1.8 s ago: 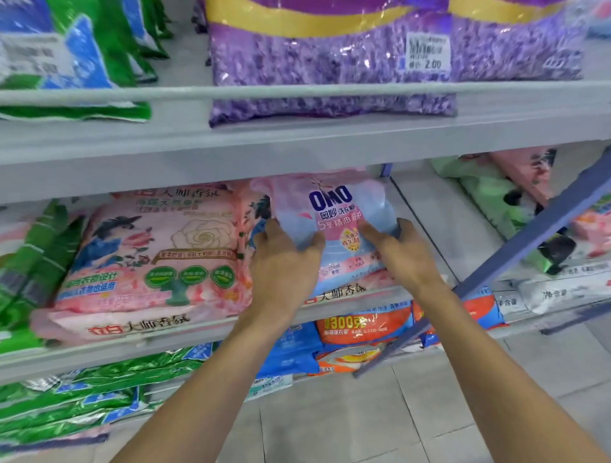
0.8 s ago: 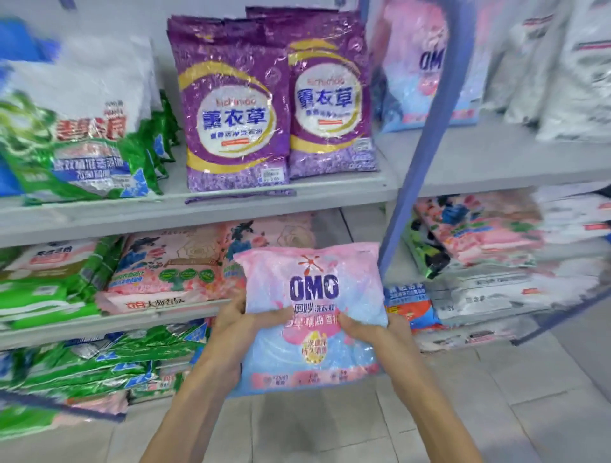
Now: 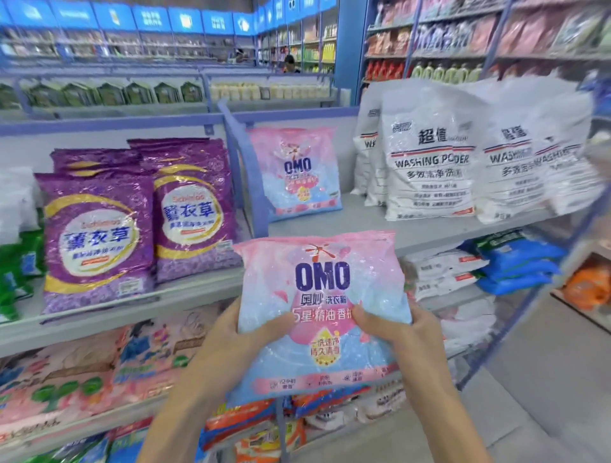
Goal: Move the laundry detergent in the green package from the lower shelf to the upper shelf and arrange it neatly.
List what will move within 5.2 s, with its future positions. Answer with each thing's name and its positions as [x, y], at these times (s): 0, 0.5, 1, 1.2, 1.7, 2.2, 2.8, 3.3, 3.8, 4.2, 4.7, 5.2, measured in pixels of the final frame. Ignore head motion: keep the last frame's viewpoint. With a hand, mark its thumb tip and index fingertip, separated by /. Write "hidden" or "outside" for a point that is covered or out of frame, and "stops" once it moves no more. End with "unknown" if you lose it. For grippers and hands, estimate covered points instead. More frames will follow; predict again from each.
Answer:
pink and blue OMO detergent bag: [320, 313] [345, 211] [304, 190] [303, 192] [298, 195] [302, 191] [299, 196] stops
pink rose-print spouted detergent pouch: [361, 296] [361, 296] [361, 296] [361, 296] [361, 296] [361, 296] [361, 296] [361, 296] [361, 296] [366, 285] [369, 289] [379, 318]
left hand: [308, 327]/[290, 301] [323, 211]/[320, 201] [296, 186]/[283, 169] [291, 186]/[270, 175] [277, 183]/[272, 182] [308, 212]/[285, 195] [325, 284]/[304, 268] [303, 381]/[284, 361] [349, 336]/[333, 331] [361, 294]/[345, 296] [363, 310]/[359, 303] [379, 338]/[346, 330]
right hand: [354, 324]/[359, 307] [369, 205]/[372, 196] [326, 189]/[329, 180] [326, 190]/[328, 179] [336, 183]/[334, 178] [347, 212]/[345, 193] [366, 264]/[359, 245] [355, 349]/[352, 325] [397, 313]/[401, 301] [396, 287]/[400, 277] [401, 300]/[393, 294] [411, 316]/[399, 314]

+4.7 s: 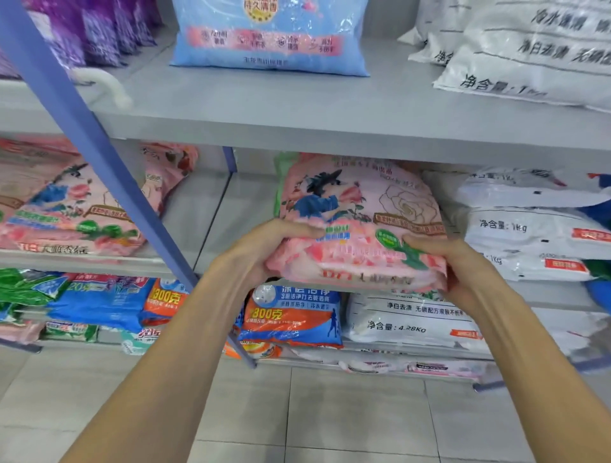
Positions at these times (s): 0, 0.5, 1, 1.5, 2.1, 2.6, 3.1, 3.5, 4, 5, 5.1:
pink rose-print spouted detergent pouch: [361, 221] [350, 270] [280, 383] [61, 461] [103, 259] [153, 182] [172, 185] [173, 191] [172, 201] [172, 201] hidden
left hand: [321, 247]/[325, 236] [313, 303]/[291, 268] outside/[178, 383] outside outside [11, 192]/[7, 172] [26, 200]/[6, 170] [2, 205]/outside outside outside unknown
right hand: [403, 256]/[399, 244] [402, 289]/[383, 277] [285, 421]/[294, 392] outside [1, 263]/[52, 243] [84, 180]/[110, 175] [86, 214]/[117, 187] [87, 208]/[117, 200] outside/[12, 235] outside outside

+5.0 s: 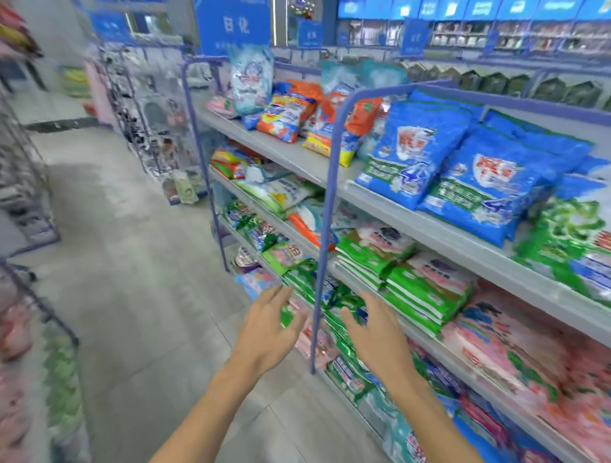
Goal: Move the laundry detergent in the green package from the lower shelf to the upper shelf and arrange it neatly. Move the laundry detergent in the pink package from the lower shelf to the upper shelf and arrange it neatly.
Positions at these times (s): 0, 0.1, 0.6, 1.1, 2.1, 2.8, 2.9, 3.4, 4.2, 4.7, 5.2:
pink rose-print spouted detergent pouch: [221, 105] [221, 105] [221, 105] [221, 105] [221, 105] [235, 88] [235, 88] [219, 79] [198, 72] [206, 92] [192, 143]
left hand: [302, 304]/[290, 283] [281, 285]/[270, 267] [216, 208]/[210, 193] [177, 162]/[171, 154] [195, 103]/[195, 98] [224, 92]/[225, 101] [223, 92]/[225, 100] [206, 74]/[205, 71] [177, 55]/[180, 57] [182, 72]/[205, 78] [174, 119]/[202, 123]
right hand: [339, 303]/[354, 283] [317, 287]/[331, 269] [246, 203]/[257, 194] [203, 151]/[216, 146] [202, 97]/[214, 92] [229, 92]/[243, 88] [230, 91]/[245, 86] [221, 80]/[235, 78] [197, 79]/[215, 77] [193, 100]/[213, 90] [154, 126]/[191, 150]

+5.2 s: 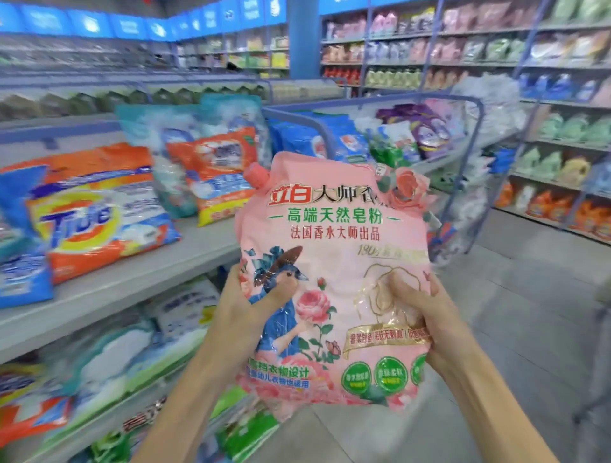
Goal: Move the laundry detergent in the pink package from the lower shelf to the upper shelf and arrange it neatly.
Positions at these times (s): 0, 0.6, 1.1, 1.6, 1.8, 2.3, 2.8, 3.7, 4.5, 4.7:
pink rose-print spouted detergent pouch: [334, 282] [474, 266] [474, 236] [455, 227] [444, 230] [396, 213] [380, 212] [368, 213] [377, 216] [376, 214]
left hand: [311, 278]/[287, 256] [464, 239]/[435, 229] [474, 207]/[438, 206] [461, 201]/[430, 208] [453, 206]/[420, 213] [413, 199]/[398, 202] [415, 209]/[389, 204] [400, 204]/[388, 204] [409, 218]/[399, 210] [420, 220]/[407, 215]
right hand: [400, 277]/[387, 262] [533, 252]/[514, 251] [517, 218]/[506, 220] [481, 199]/[471, 201] [467, 202]/[456, 203] [420, 192]/[413, 192] [408, 204]/[405, 198] [403, 198]/[396, 199] [422, 208]/[413, 202] [434, 209]/[423, 203]

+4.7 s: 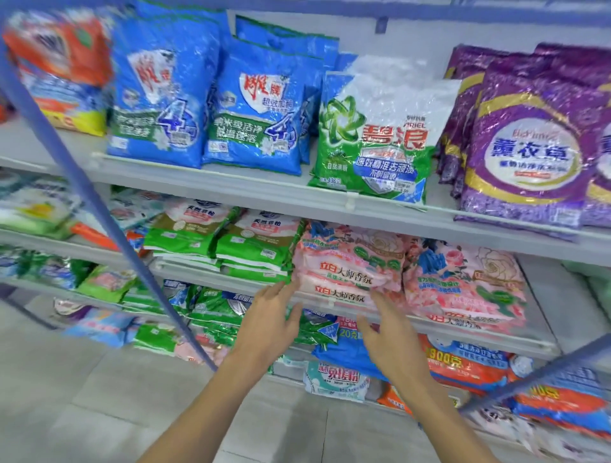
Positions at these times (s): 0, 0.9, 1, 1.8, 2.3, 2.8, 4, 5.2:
orange OMO detergent bag: [62, 69] [62, 69] [62, 69] [62, 69] [62, 69] [59, 76] outside outside
left hand: [299, 305]/[296, 278] [145, 308]/[143, 276] [117, 299]/[116, 267] outside outside [13, 96]/[18, 91] outside outside
right hand: [360, 314]/[371, 288] [199, 310]/[231, 275] [168, 304]/[203, 270] outside outside [64, 109]/[90, 105] outside outside

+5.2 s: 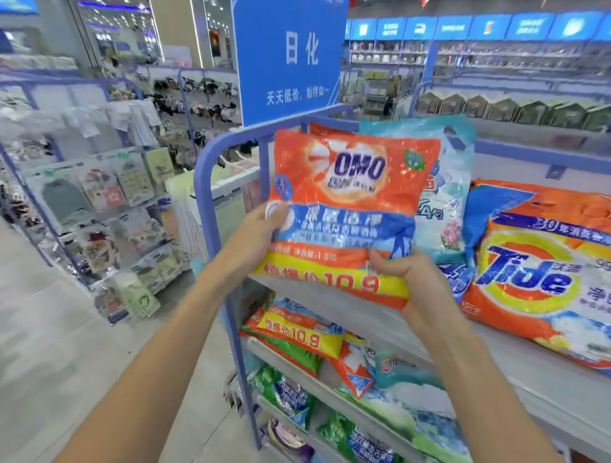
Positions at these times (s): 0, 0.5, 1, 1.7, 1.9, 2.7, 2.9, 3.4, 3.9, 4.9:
orange OMO detergent bag: [346, 218] [314, 183] [299, 189] [295, 184] [295, 184] [295, 184] [295, 184] [295, 184] [295, 184] hidden
teal white-cat detergent pouch: [442, 186] [442, 186] [442, 186] [442, 186] [409, 192] [419, 145] [371, 150] [343, 185] [375, 201] outside
blue Diao detergent bag: [473, 243] [473, 243] [473, 243] [473, 243] [473, 243] [473, 243] [435, 246] [423, 240] [517, 279] outside
left hand: [285, 203]/[298, 213] [276, 183]/[282, 189] [273, 189]/[277, 204] [375, 211]/[369, 200] [408, 216]/[399, 215] [390, 194]/[385, 178] [353, 197]/[352, 178] [321, 217]/[326, 204] [348, 240]/[357, 223] outside
right hand: [360, 261]/[365, 238] [322, 219]/[327, 206] [335, 204]/[345, 203] [427, 225]/[441, 220] [430, 229]/[444, 232] [435, 275]/[451, 300] [413, 266]/[444, 293] [409, 258]/[420, 248] [529, 326]/[551, 313] outside

